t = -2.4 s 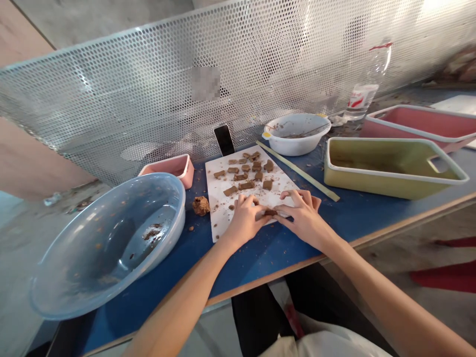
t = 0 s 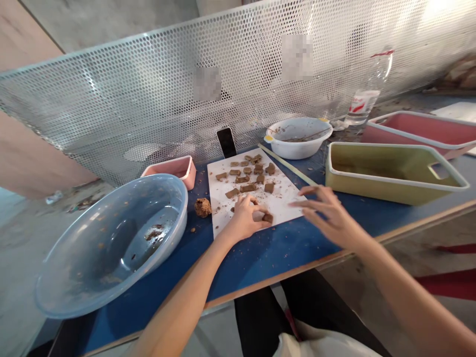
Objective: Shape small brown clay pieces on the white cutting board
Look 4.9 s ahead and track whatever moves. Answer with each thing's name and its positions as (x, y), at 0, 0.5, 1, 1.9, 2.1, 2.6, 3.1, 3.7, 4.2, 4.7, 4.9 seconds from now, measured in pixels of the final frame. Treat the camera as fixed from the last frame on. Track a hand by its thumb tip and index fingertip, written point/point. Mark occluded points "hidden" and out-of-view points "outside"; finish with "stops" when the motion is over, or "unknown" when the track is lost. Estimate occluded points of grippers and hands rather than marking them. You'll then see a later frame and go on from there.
left hand: (272, 224)/(269, 216) (263, 220)/(265, 212) (271, 226)/(265, 216) (270, 225)/(268, 217) (270, 225)/(268, 217) (270, 224)/(268, 216) (269, 224)/(269, 216) (264, 223)/(263, 214) (271, 224)/(266, 225) (270, 225)/(268, 218) (268, 225)/(266, 221)

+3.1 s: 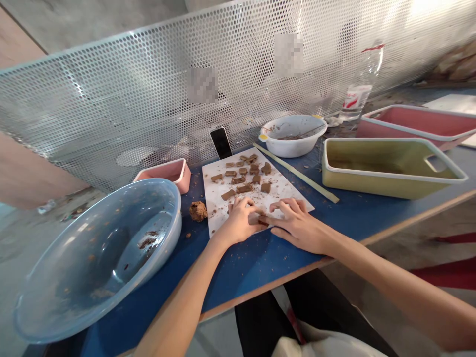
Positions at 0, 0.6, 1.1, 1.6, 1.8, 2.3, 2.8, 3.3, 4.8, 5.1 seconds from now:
left hand: (267, 226)/(266, 217) (262, 225)/(260, 216) (269, 226)/(264, 227) (268, 227)/(265, 220) (266, 227)/(264, 222) (267, 225)/(265, 222) (265, 214)/(263, 225) (267, 217)/(267, 217) stops
right hand: (274, 228)/(261, 220) (277, 229)/(263, 222) (275, 224)/(272, 220) (274, 223)/(271, 218) (272, 225)/(267, 218) (272, 223)/(267, 219) (272, 220)/(269, 217) (273, 219)/(269, 214) (274, 221)/(270, 221) (274, 222)/(267, 219)

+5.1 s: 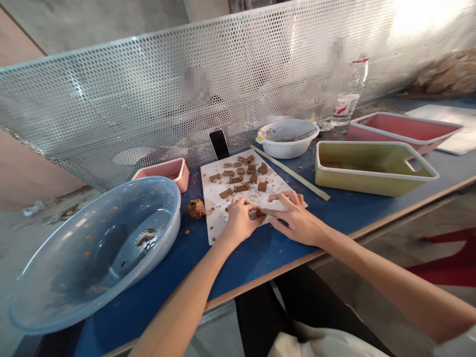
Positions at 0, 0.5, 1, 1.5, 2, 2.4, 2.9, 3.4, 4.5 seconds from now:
left hand: (264, 215)/(261, 214) (264, 216)/(262, 212) (264, 215)/(261, 213) (240, 204)/(247, 195) (239, 202)/(246, 199) (245, 202)/(251, 203) (245, 203)/(249, 204) (245, 210)/(249, 204) (258, 217)/(255, 211)
right hand: (270, 217)/(263, 215) (270, 216)/(263, 212) (268, 219)/(263, 212) (272, 213)/(267, 206) (262, 217)/(261, 207) (262, 217)/(263, 209) (257, 218)/(265, 208) (258, 215)/(258, 207) (263, 216)/(254, 216)

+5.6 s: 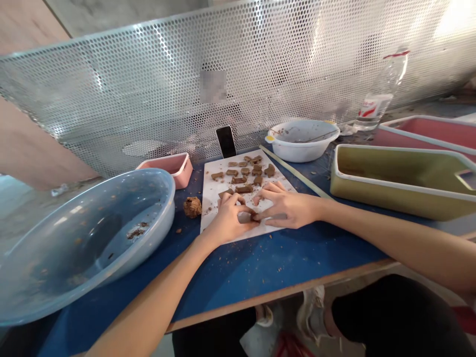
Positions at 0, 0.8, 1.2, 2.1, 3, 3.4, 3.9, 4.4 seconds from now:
left hand: (259, 224)/(255, 219) (256, 224)/(255, 217) (257, 223)/(255, 216) (256, 222)/(250, 198) (255, 223)/(248, 198) (226, 199)/(230, 189) (226, 199)/(232, 195) (256, 223)/(254, 212)

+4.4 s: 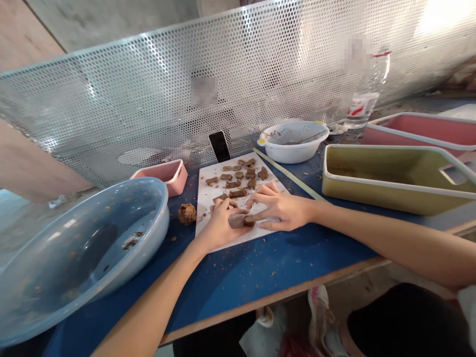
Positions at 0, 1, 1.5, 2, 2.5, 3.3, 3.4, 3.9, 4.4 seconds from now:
left hand: (251, 227)/(248, 216) (251, 227)/(249, 221) (227, 214)/(238, 210) (223, 212)/(234, 208) (245, 222)/(243, 218) (247, 227)/(244, 223) (246, 225)/(245, 221) (238, 222)/(247, 223) (227, 224)/(251, 227)
right hand: (260, 226)/(248, 223) (257, 227)/(254, 225) (260, 230)/(255, 229) (251, 224)/(246, 224) (253, 224)/(251, 218) (252, 225)/(253, 219) (252, 227)/(255, 219) (255, 223)/(256, 218) (256, 220)/(253, 218)

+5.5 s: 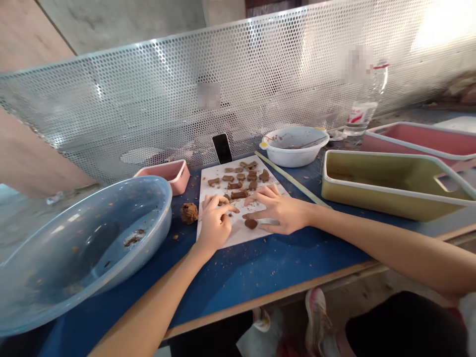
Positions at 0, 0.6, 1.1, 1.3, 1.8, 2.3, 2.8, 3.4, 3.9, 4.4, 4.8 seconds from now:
left hand: (222, 214)/(238, 214) (223, 215)/(239, 215) (222, 216)/(239, 215) (222, 216)/(239, 215) (223, 216)/(240, 216) (223, 215)/(239, 216) (239, 217)/(246, 214) (255, 227)/(251, 223) (255, 227)/(252, 224) (254, 226)/(252, 222) (254, 231)/(254, 223)
right hand: (260, 228)/(247, 222) (260, 230)/(248, 226) (261, 228)/(252, 227) (259, 227)/(252, 225) (260, 227)/(253, 227) (260, 226)/(252, 224) (255, 224)/(254, 213) (259, 225)/(253, 226) stops

